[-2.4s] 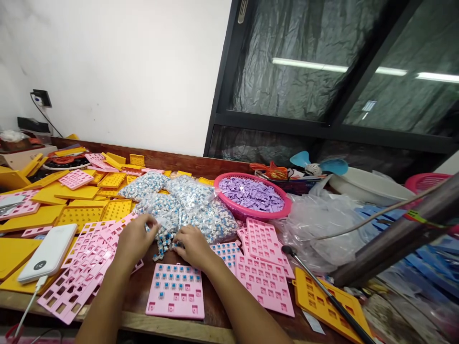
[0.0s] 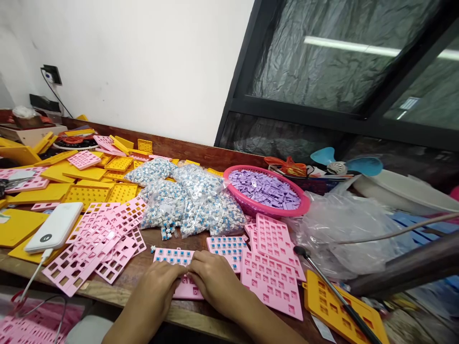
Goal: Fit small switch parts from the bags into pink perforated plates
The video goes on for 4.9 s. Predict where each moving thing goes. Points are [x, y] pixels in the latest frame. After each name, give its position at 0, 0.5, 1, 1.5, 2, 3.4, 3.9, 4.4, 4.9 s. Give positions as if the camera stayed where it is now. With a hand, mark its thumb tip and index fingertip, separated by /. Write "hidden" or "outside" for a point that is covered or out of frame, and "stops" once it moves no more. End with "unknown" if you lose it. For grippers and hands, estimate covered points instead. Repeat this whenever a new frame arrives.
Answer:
pink plate being fitted with blue switches: [177, 273] [179, 274] [176, 275] [176, 275] [179, 276] [179, 278] [182, 265] [183, 269] [183, 273]
left hand: [175, 278]/[188, 275] [173, 275]/[180, 280] [146, 257]/[157, 251] [146, 248]/[157, 242] [153, 282]/[162, 289] [152, 291]/[160, 286] [157, 303]/[171, 286] [165, 236]/[170, 236] [157, 242]/[164, 237]
right hand: [189, 272]/[191, 278] [187, 250]/[185, 251] [163, 237]/[162, 237] [185, 250]/[185, 253] [201, 279]/[201, 281] [177, 244]/[174, 244] [193, 270]/[191, 271] [195, 268]/[194, 271] [190, 270]/[191, 272]

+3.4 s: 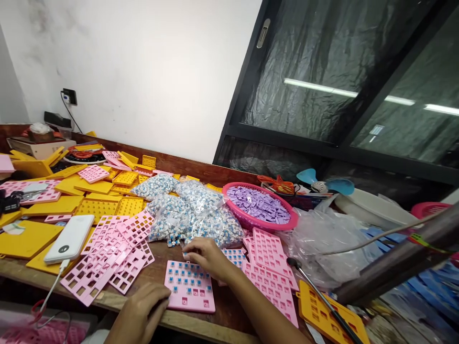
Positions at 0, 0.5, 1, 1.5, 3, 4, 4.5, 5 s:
pink plate being fitted with blue switches: [189, 287] [190, 276] [190, 279] [191, 283] [192, 276] stops
left hand: [166, 299]/[172, 295] [168, 313]/[180, 296] [173, 248]/[178, 248] [168, 253]/[173, 249] [200, 294]/[192, 292] [192, 287]/[194, 290] [193, 302]/[197, 293] [196, 296]/[200, 280]
right hand: [186, 255]/[182, 255] [201, 279]/[199, 281] [202, 278]/[201, 281] [198, 280]/[199, 282] [207, 280]/[206, 279] [181, 244]/[176, 247] [187, 252]/[187, 253] [212, 282]/[210, 286]

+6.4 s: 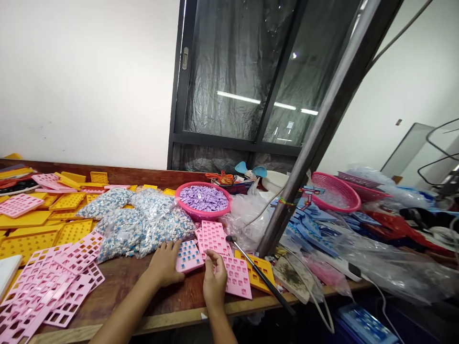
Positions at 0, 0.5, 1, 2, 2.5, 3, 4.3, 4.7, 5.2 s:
pink plate being fitted with blue switches: [184, 257] [143, 279] [147, 276] [126, 274] [106, 281] stops
pink plate full of blue switches: [192, 258] [165, 279] [167, 279] [148, 273] [131, 275] [133, 271] stops
pink plate with empty sockets: [234, 276] [229, 276] [223, 273] [187, 290] [167, 283] stops
left hand: [182, 278]/[181, 242] [157, 304]/[157, 256] [170, 297]/[166, 255] [143, 298]/[148, 251] [128, 270]/[129, 244] [132, 234]/[125, 219] [134, 253]/[137, 254] [147, 251]/[150, 251] [151, 270]/[154, 273]
right hand: [209, 257]/[207, 253] [173, 273]/[175, 256] [218, 268]/[223, 252] [185, 319]/[187, 272] [155, 263]/[156, 249] [155, 244]/[154, 241] [142, 247]/[142, 248] [161, 255]/[159, 252] [157, 275]/[160, 267]

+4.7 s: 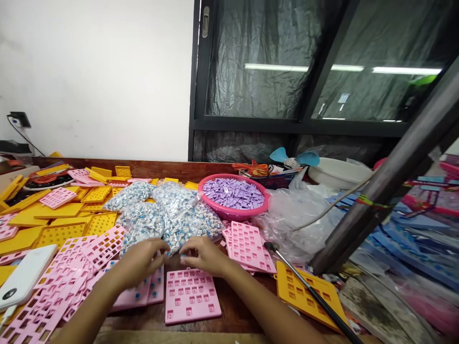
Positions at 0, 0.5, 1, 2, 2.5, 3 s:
pink plate with empty sockets: [191, 295] [190, 296] [186, 297] [197, 296] [199, 287] [197, 287]
left hand: [165, 255]/[169, 254] [170, 276]/[174, 279] [170, 271]/[174, 278] [178, 289]/[178, 282] unknown
right hand: [181, 260]/[179, 257] [177, 283]/[181, 274] [175, 275]/[174, 275] [176, 275]/[175, 273] [179, 271]/[177, 271] [178, 270]/[177, 267]

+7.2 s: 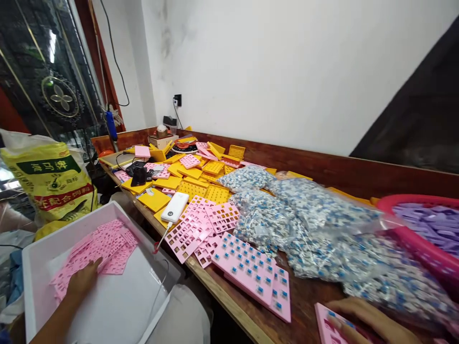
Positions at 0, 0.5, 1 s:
bunch of thin pink perforated sheets: [87, 258] [127, 231] [184, 193]

